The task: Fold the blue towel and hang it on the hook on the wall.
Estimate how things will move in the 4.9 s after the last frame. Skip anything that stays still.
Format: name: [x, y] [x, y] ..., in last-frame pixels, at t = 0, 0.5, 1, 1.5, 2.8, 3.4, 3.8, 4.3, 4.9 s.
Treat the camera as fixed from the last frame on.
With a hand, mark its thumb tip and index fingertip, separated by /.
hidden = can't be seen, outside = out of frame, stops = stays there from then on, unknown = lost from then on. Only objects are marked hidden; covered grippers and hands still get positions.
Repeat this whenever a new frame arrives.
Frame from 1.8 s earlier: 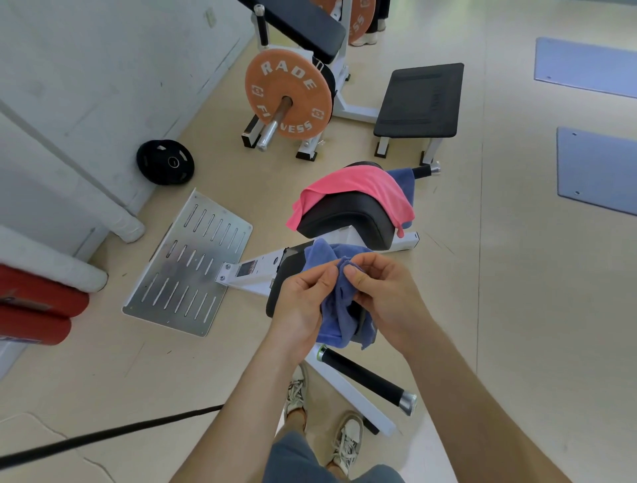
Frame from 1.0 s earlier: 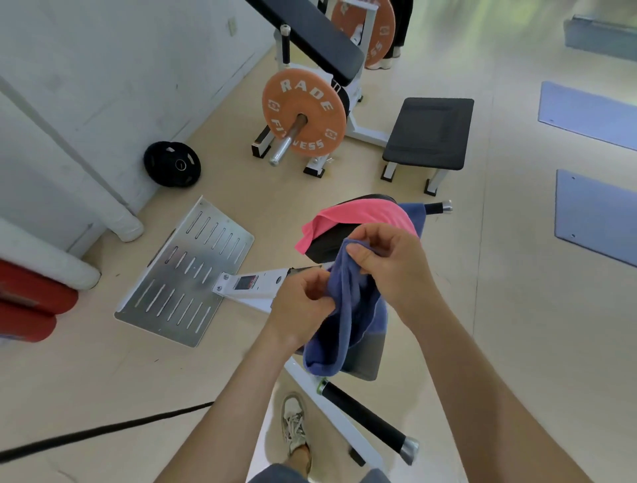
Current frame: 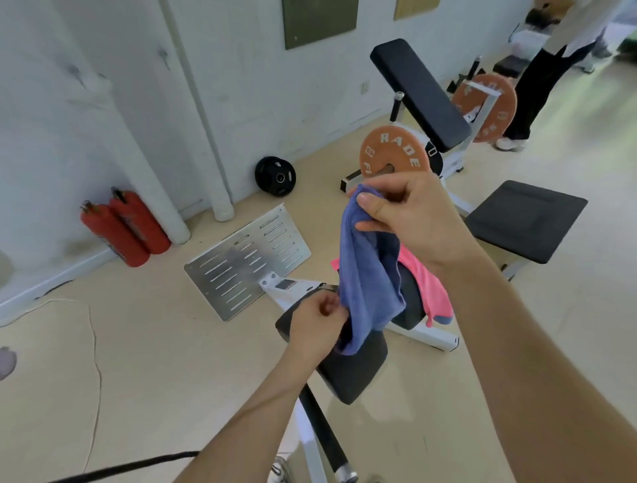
blue towel: [368, 271] [298, 266] [308, 221] [329, 323] [338, 312] [354, 313] [346, 313] [334, 293] [302, 226]
left hand: [341, 306]/[338, 317] [198, 271]/[212, 262] [213, 252]/[223, 235] [274, 371]/[279, 377] [326, 334]/[331, 334] [339, 296]/[345, 285] [333, 289]/[335, 279] [287, 274]/[290, 259] [265, 217]/[270, 203]
right hand: [359, 196]/[348, 193] [349, 214]/[340, 216] [378, 190]/[373, 186] [391, 320]/[393, 323] [366, 301]/[356, 296] [346, 290]/[352, 279] [341, 285]/[341, 293] [360, 271]/[373, 275] [332, 185]/[332, 187]

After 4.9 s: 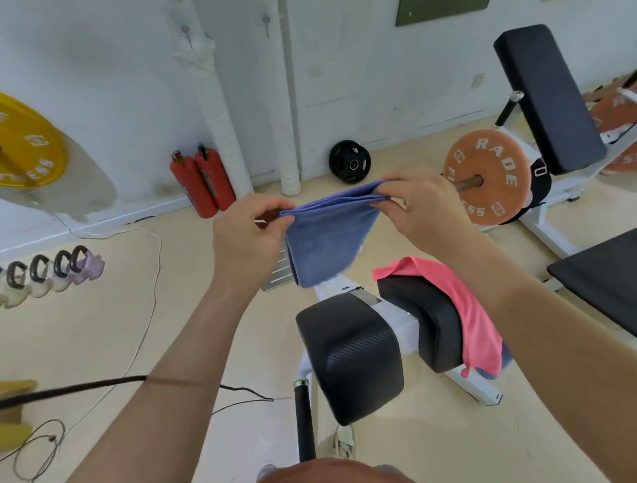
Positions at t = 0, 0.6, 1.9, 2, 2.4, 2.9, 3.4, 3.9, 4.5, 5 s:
blue towel: [329, 235] [343, 332] [345, 346] [346, 349] [351, 367] [355, 357] [334, 321] [321, 325] [326, 315] [292, 319]
left hand: [288, 216]/[296, 202] [334, 381]/[343, 378] [367, 390]/[370, 389] [367, 398]/[370, 404] [359, 433]/[367, 434] [357, 362]/[348, 373] [328, 314]/[333, 305] [310, 303]/[315, 291] [321, 309]/[304, 299] [264, 306]/[267, 284]
right hand: [378, 196]/[379, 197] [396, 367]/[386, 369] [392, 393]/[389, 393] [390, 378]/[391, 378] [359, 333]/[368, 346] [354, 315]/[358, 310] [341, 297]/[341, 296] [317, 300]/[322, 292] [337, 284]/[327, 275] [315, 281]/[320, 248]

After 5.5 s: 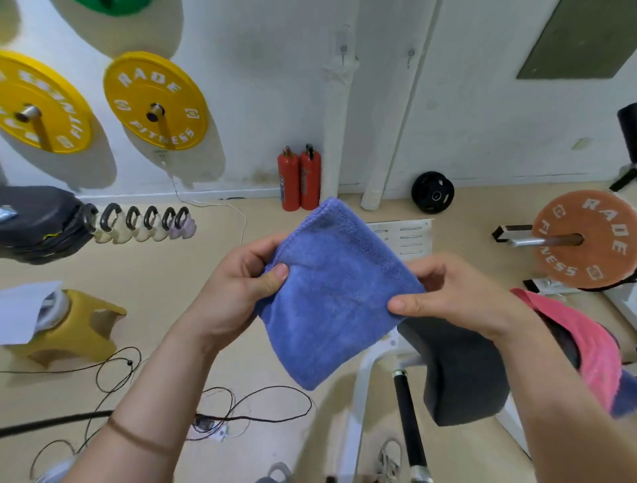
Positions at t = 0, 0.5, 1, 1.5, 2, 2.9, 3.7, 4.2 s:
blue towel: [330, 292] [193, 313] [254, 236] [331, 117] [328, 68] [334, 59] [344, 75] [343, 81]
left hand: [290, 269]/[313, 246] [145, 224]/[146, 227] [215, 181]/[224, 175] [299, 75]/[315, 61] [316, 35]/[318, 26] [334, 31]/[337, 29] [334, 58]/[339, 59] [336, 63]/[338, 62]
right hand: [378, 312]/[371, 301] [193, 283]/[258, 267] [264, 170]/[313, 177] [327, 73]/[343, 70] [324, 15]/[324, 27] [344, 28]/[343, 32] [351, 59]/[354, 56] [341, 61]/[347, 59]

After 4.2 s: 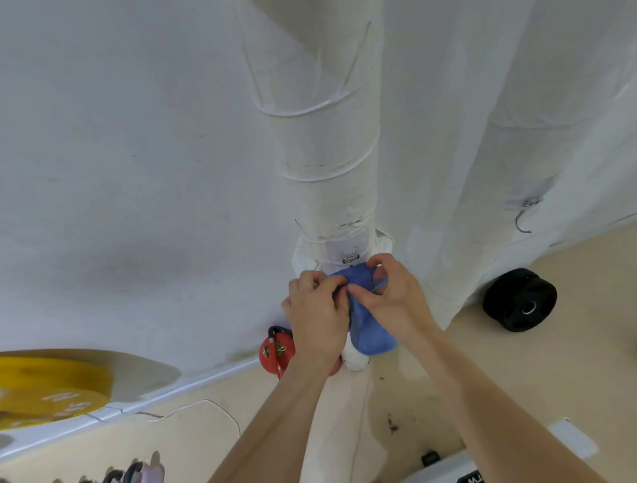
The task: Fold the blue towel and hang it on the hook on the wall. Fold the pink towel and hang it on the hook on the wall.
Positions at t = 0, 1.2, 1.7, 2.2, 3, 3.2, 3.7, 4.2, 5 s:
left hand: [340, 289]/[343, 280] [328, 315]/[332, 287] outside outside unknown
right hand: [351, 285]/[364, 268] [366, 288]/[370, 263] outside outside unknown

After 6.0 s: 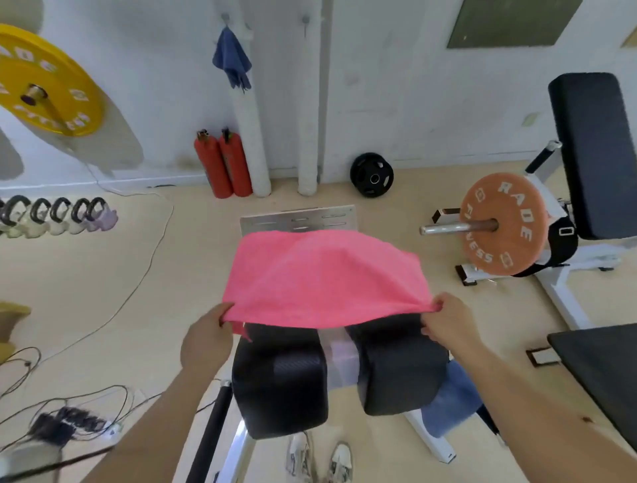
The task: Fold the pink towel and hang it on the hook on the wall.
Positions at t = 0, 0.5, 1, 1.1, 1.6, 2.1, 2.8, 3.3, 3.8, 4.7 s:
pink towel: [326, 280] [336, 336] [340, 342] [339, 343] [331, 355] [328, 352] [336, 344] [330, 334] [332, 338] [326, 309]
left hand: [223, 326]/[234, 305] [233, 357]/[235, 356] [232, 345]/[224, 348] [223, 348]/[220, 349] [263, 367]/[275, 359] [281, 339]/[281, 333] [319, 282]/[325, 275] [324, 285]/[327, 262] [323, 290]/[327, 282] [235, 272]/[240, 266]
right hand: [431, 321]/[427, 318] [425, 353]/[424, 356] [424, 359]/[427, 364] [423, 359]/[431, 363] [405, 339]/[404, 356] [362, 328]/[358, 333] [323, 280]/[314, 275] [328, 285]/[311, 272] [328, 294]/[313, 292] [422, 301]/[419, 295]

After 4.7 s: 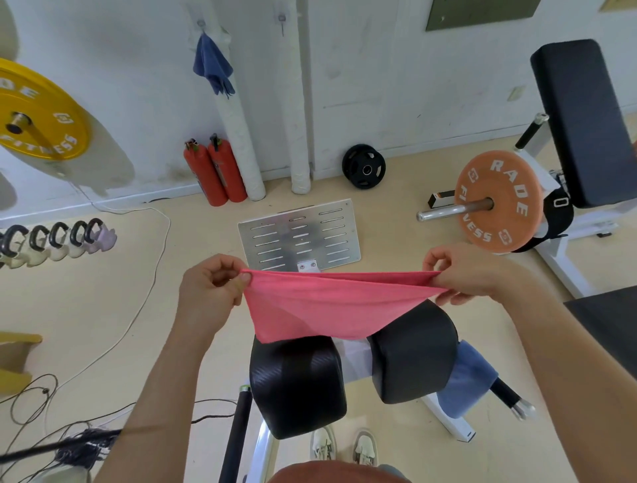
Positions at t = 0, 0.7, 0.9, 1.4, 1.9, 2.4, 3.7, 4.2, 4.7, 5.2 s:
pink towel: [333, 303] [318, 238] [306, 301] [307, 347] [308, 355] [306, 345] [288, 329] [283, 320] [299, 312] [281, 281]
left hand: [243, 278]/[247, 272] [229, 265]/[237, 253] [240, 354]/[248, 343] [255, 378]/[252, 387] [246, 398]/[250, 387] [250, 387]/[248, 385] [294, 305]/[290, 275] [275, 289]/[277, 282] [273, 282]/[273, 278] [243, 237]/[249, 228]
right hand: [427, 287]/[424, 282] [405, 246]/[399, 236] [378, 325]/[370, 309] [371, 353]/[377, 362] [369, 394]/[372, 389] [369, 354]/[369, 351] [300, 300]/[293, 299] [335, 312]/[337, 322] [341, 284]/[339, 285] [322, 245]/[322, 229]

